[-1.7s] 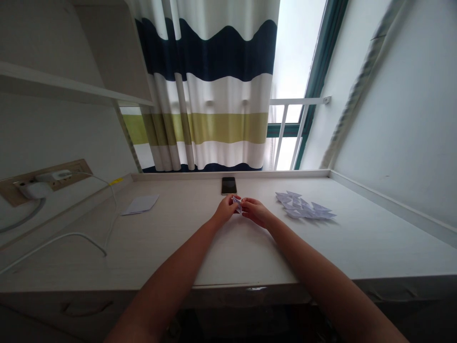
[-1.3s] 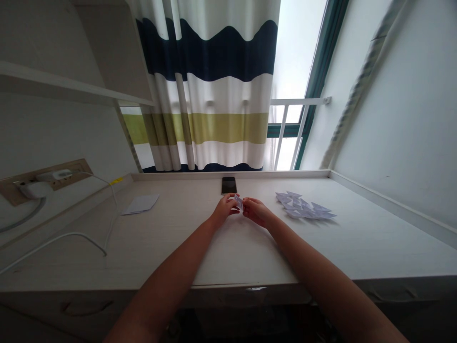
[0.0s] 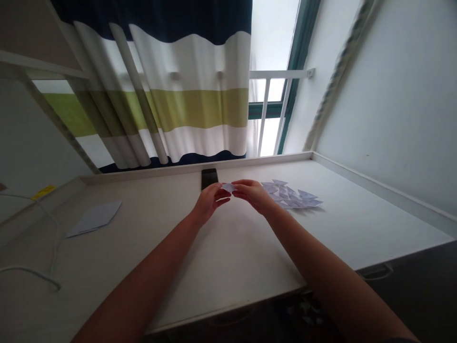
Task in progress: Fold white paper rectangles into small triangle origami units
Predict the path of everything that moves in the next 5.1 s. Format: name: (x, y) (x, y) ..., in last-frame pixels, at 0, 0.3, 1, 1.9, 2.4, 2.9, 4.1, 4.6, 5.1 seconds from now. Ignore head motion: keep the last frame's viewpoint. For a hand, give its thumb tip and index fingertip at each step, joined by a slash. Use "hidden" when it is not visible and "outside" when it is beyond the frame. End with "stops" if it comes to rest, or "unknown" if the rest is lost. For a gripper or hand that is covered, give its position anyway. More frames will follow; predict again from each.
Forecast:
folded white paper triangle unit: (228, 188) (246, 173) (264, 179) stops
white paper rectangle: (96, 218) (96, 218) (96, 218) (96, 218) (99, 213) (104, 215) (179, 185) (215, 202) (213, 199)
left hand: (222, 184)/(227, 185) (243, 170)/(244, 172) (258, 176)/(258, 177) (137, 201)/(140, 203) (101, 219)/(105, 221) (94, 215)/(91, 224) (169, 185)/(172, 187) (206, 198)/(211, 196) (212, 205)/(212, 205)
right hand: (232, 186)/(232, 185) (250, 172)/(249, 171) (268, 175)/(265, 176) (143, 204)/(141, 204) (125, 216)/(121, 216) (127, 217)/(120, 217) (179, 186)/(185, 185) (220, 195)/(218, 198) (212, 208)/(215, 204)

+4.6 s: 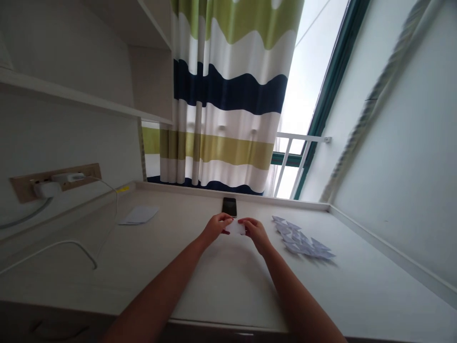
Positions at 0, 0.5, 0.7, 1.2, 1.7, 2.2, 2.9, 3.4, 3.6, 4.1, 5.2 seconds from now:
left hand: (231, 220)/(234, 220) (234, 227)/(233, 228) (234, 229)/(231, 231) (233, 228)/(233, 229) (232, 225)/(230, 229) (230, 224)/(229, 228) (228, 222)/(226, 227) (231, 225)/(229, 230) (232, 226)/(230, 230) (234, 227)/(232, 231) (232, 224)/(232, 225)
right hand: (242, 221)/(239, 223) (233, 230)/(236, 228) (236, 227)/(236, 227) (236, 228)/(236, 229) (236, 228)/(238, 229) (236, 227)/(238, 228) (234, 231)/(238, 231) (239, 225)/(241, 227) (239, 224)/(241, 224) (243, 222)/(244, 223) (239, 227)/(240, 225)

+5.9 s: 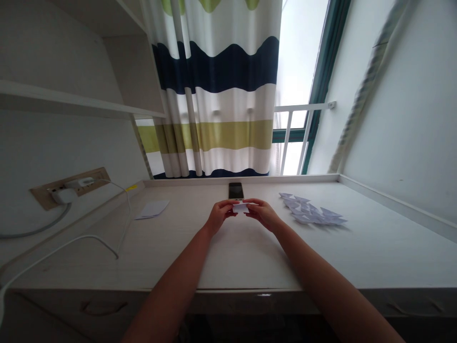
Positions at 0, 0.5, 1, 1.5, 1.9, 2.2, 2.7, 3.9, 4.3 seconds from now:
white paper rectangle: (241, 208) (240, 208) (239, 213) (239, 215) (239, 214) (239, 213) (240, 214) (245, 217) (242, 209)
left hand: (234, 206)/(238, 204) (240, 210)/(239, 203) (241, 209)/(238, 211) (241, 210)/(239, 214) (241, 209)/(239, 214) (239, 207)/(238, 212) (241, 209)/(241, 212) (245, 222)/(245, 223) (242, 215)/(240, 218)
right hand: (247, 205)/(244, 202) (243, 207)/(243, 203) (241, 207)/(242, 208) (241, 210)/(241, 211) (241, 210)/(241, 211) (241, 208)/(242, 209) (242, 207)/(243, 209) (239, 212)/(238, 211) (241, 206)/(242, 207)

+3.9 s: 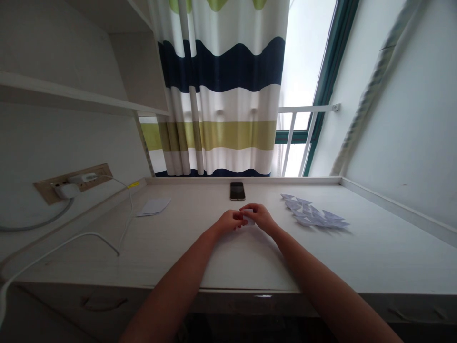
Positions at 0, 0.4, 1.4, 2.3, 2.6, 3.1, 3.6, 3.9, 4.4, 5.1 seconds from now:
white paper rectangle: (247, 217) (244, 209) (242, 206) (242, 208) (242, 208) (241, 209) (240, 209) (241, 210) (241, 213) (238, 213)
left hand: (247, 223)/(247, 223) (244, 215)/(242, 218) (247, 211)/(244, 210) (244, 208)/(243, 209) (244, 208)/(242, 209) (239, 205)/(241, 204) (235, 204)/(241, 204) (242, 209)/(237, 205) (241, 208)/(239, 209) (238, 205)/(238, 209)
right hand: (241, 212)/(240, 211) (244, 207)/(244, 207) (245, 205)/(244, 203) (245, 205)/(245, 203) (245, 205)/(245, 203) (246, 205)/(245, 203) (247, 204)/(246, 202) (247, 205)/(245, 203) (244, 207)/(245, 209) (245, 208)/(242, 208)

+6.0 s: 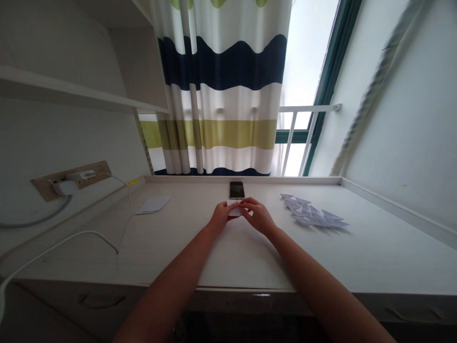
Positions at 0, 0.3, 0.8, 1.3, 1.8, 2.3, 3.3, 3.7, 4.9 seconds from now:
white paper rectangle: (236, 211) (239, 209) (242, 211) (242, 211) (240, 208) (239, 208) (244, 214) stops
left hand: (240, 203)/(238, 204) (243, 209)/(241, 206) (246, 213)/(242, 206) (245, 213)/(241, 206) (243, 209)/(239, 204) (242, 207)/(237, 202) (244, 208)/(242, 208) (244, 209)/(244, 211) (245, 210)/(243, 213)
right hand: (242, 210)/(235, 209) (243, 207)/(241, 204) (245, 207)/(246, 209) stops

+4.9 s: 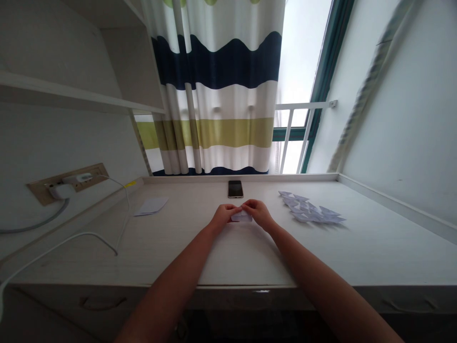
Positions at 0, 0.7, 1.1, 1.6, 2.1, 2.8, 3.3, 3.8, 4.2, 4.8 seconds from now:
white paper rectangle: (241, 215) (241, 217) (241, 216) (242, 215) (243, 214) (236, 208) stops

